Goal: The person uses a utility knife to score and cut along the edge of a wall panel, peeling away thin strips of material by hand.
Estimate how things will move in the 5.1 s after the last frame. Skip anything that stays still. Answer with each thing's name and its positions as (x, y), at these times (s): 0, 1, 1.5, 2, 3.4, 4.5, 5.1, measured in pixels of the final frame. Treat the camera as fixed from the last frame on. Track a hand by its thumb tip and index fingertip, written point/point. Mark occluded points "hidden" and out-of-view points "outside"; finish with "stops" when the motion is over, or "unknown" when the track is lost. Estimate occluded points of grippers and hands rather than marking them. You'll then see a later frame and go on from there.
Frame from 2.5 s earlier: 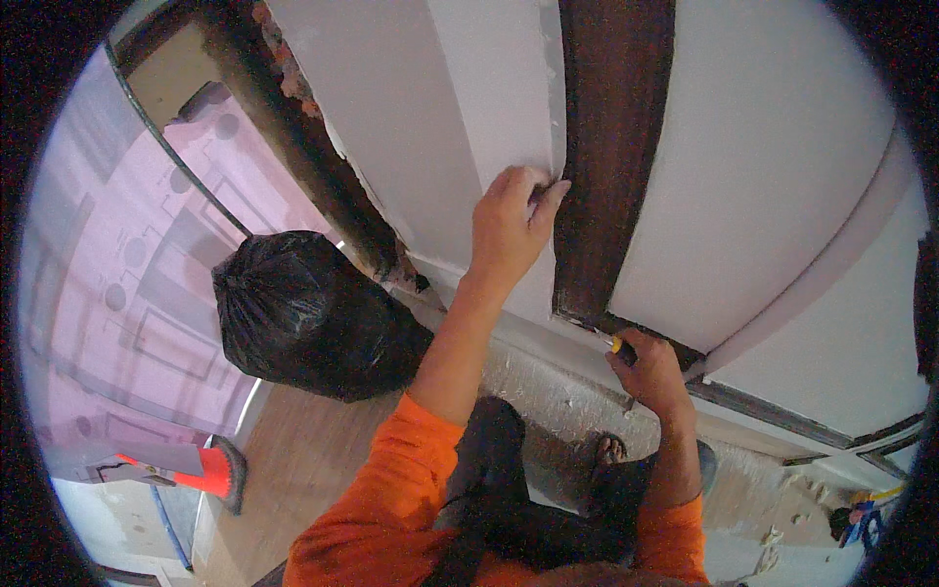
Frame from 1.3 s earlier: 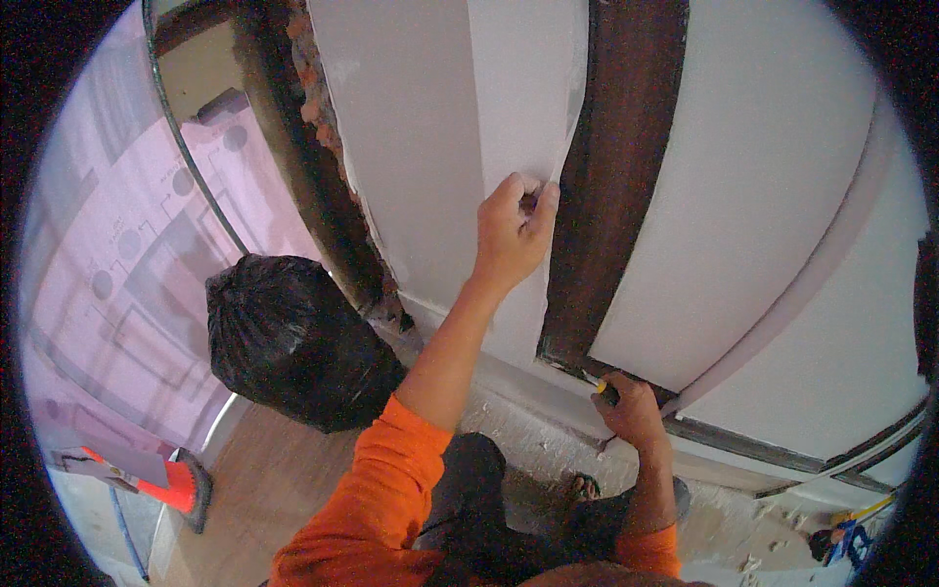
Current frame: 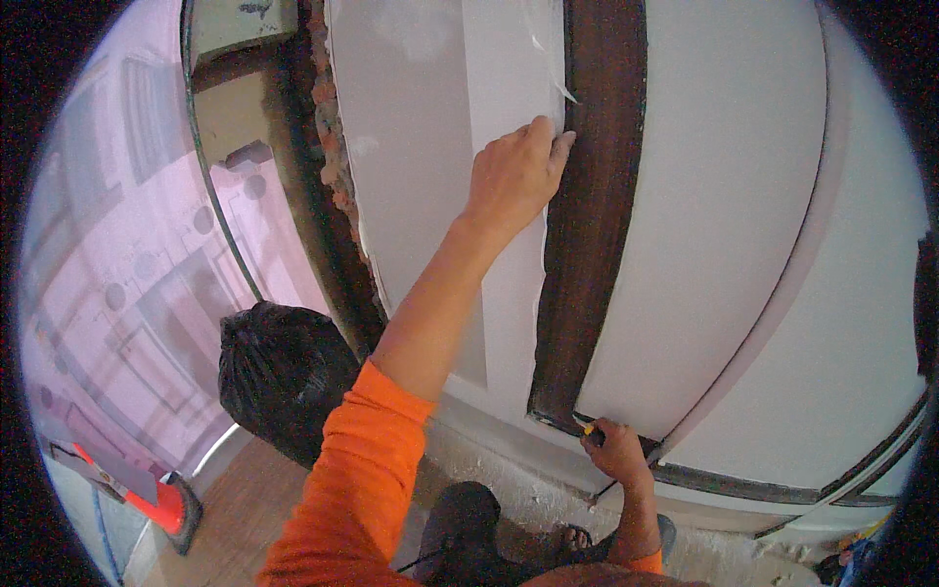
yellow and black utility knife: (591, 431) (593, 429) (590, 429) (588, 429) (593, 430) (679, 392) (728, 159)
thin white strip of material: (558, 81) hidden hidden hidden outside (447, 58) (527, 13)
left hand: (569, 142)/(541, 148) (629, 70)/(589, 45) (557, 69)/(537, 69) (521, 99)/(510, 79) (482, 44)/(463, 44) (454, 129)/(454, 121) (583, 75)/(571, 64)
right hand: (585, 441)/(596, 431) (587, 440)/(596, 427) (585, 439)/(595, 428) (582, 441)/(593, 428) (586, 440)/(596, 428) (650, 377)/(656, 373) (727, 113)/(715, 117)

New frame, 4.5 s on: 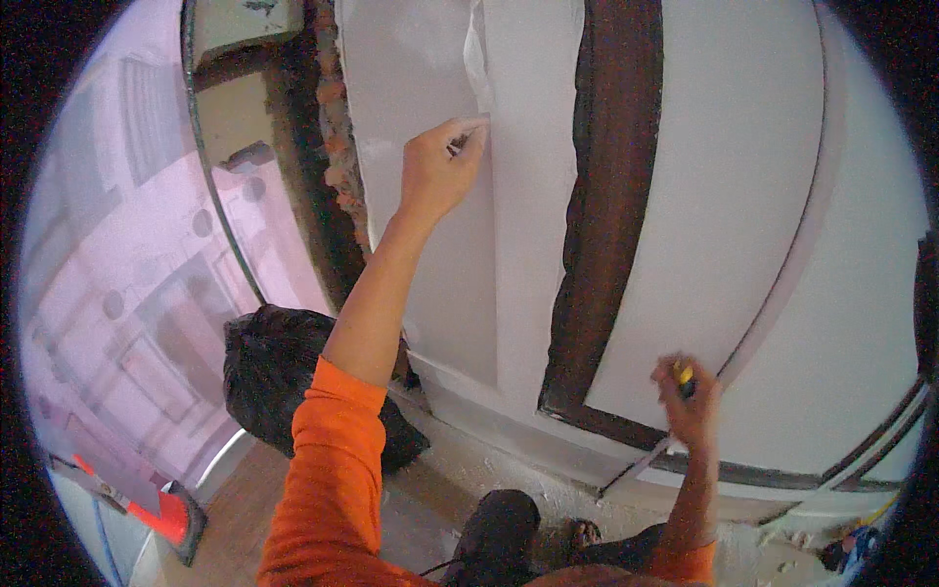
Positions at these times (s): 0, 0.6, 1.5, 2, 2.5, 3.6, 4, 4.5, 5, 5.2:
yellow and black utility knife: (685, 380) (735, 173) (717, 185) (738, 185) (747, 192) (745, 194) (744, 195) (742, 203) (743, 186) (741, 179)
thin white strip of material: (475, 62) (578, 32) hidden hidden hidden hidden hidden hidden hidden hidden
left hand: (480, 132)/(478, 124) (625, 97)/(611, 84) (557, 23)/(529, 21) (550, 15)/(525, 25) outside outside outside outside outside outside
right hand: (659, 368)/(663, 364) (737, 135)/(724, 135) (716, 154)/(721, 161) (737, 152)/(740, 160) (745, 161)/(747, 170) (744, 164)/(748, 174) (742, 165)/(745, 175) (744, 175)/(747, 184) (738, 151)/(742, 158) (743, 141)/(735, 154)

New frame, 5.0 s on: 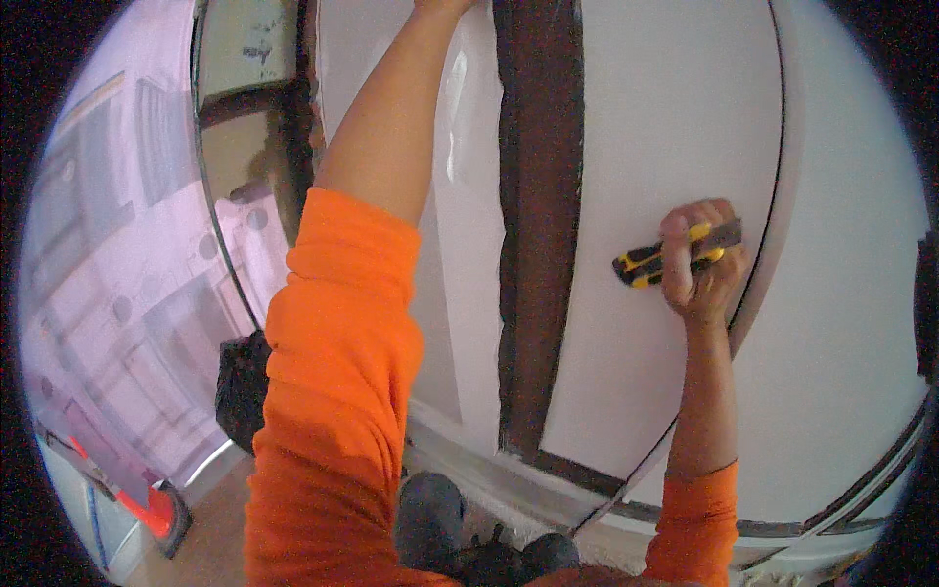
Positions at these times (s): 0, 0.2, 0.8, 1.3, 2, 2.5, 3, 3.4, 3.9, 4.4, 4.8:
yellow and black utility knife: (675, 254) (674, 247) (635, 394) (604, 466) (550, 564) (540, 559) (536, 544) (566, 541) outside outside (564, 523)
left hand: outside (495, 22)/(466, 30) unknown

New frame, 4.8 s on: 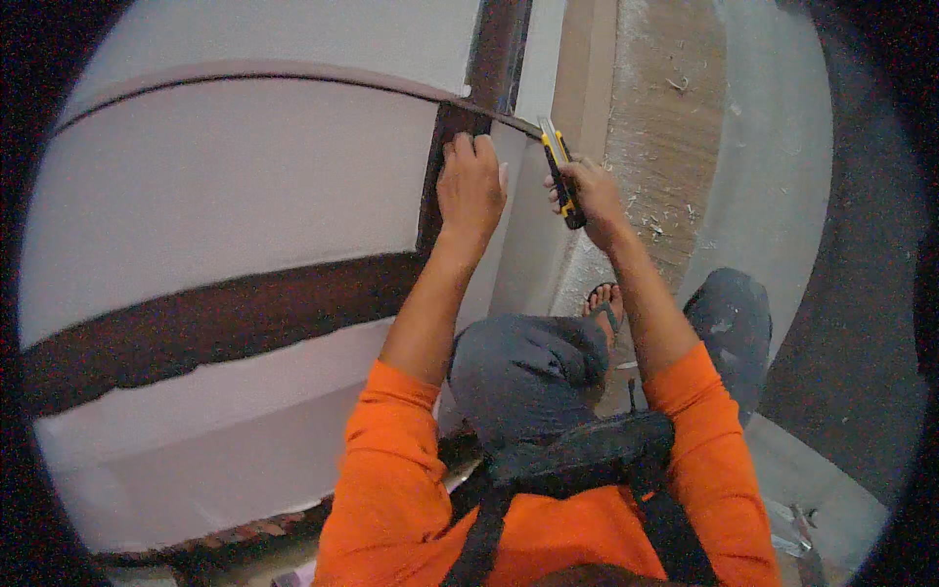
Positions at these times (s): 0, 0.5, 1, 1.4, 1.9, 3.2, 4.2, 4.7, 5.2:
yellow and black utility knife: (560, 175) (541, 187) (554, 203) (536, 197) (512, 185) (505, 170) (508, 164) (508, 166) (508, 188)
left hand: (493, 172)/(482, 159) (481, 155)/(469, 152) (496, 158)/(487, 154) (504, 143)/(492, 133) (496, 137)/(490, 132) (494, 137)/(492, 132) (496, 139)/(492, 132) (496, 136)/(492, 129) (498, 135)/(489, 136)
right hand: (559, 166)/(554, 166) (541, 178)/(534, 179) (552, 190)/(546, 194) (539, 191)/(532, 189) (515, 180)/(508, 181) (508, 167)/(511, 152) (510, 163)/(514, 143) (512, 167)/(514, 147) (510, 190)/(512, 170)

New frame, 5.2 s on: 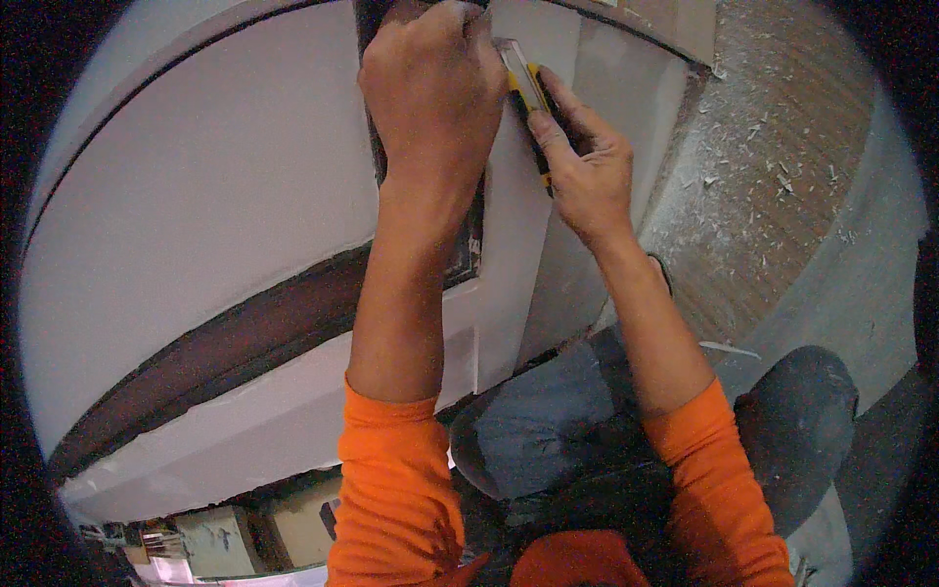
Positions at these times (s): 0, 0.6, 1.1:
yellow and black utility knife: (531, 110) (529, 149) (519, 144)
left hand: (477, 20)/(461, 25) (486, 9)/(479, 3) (480, 112)/(466, 105)
right hand: (532, 114)/(539, 76) (532, 157)/(537, 120) (523, 162)/(529, 123)

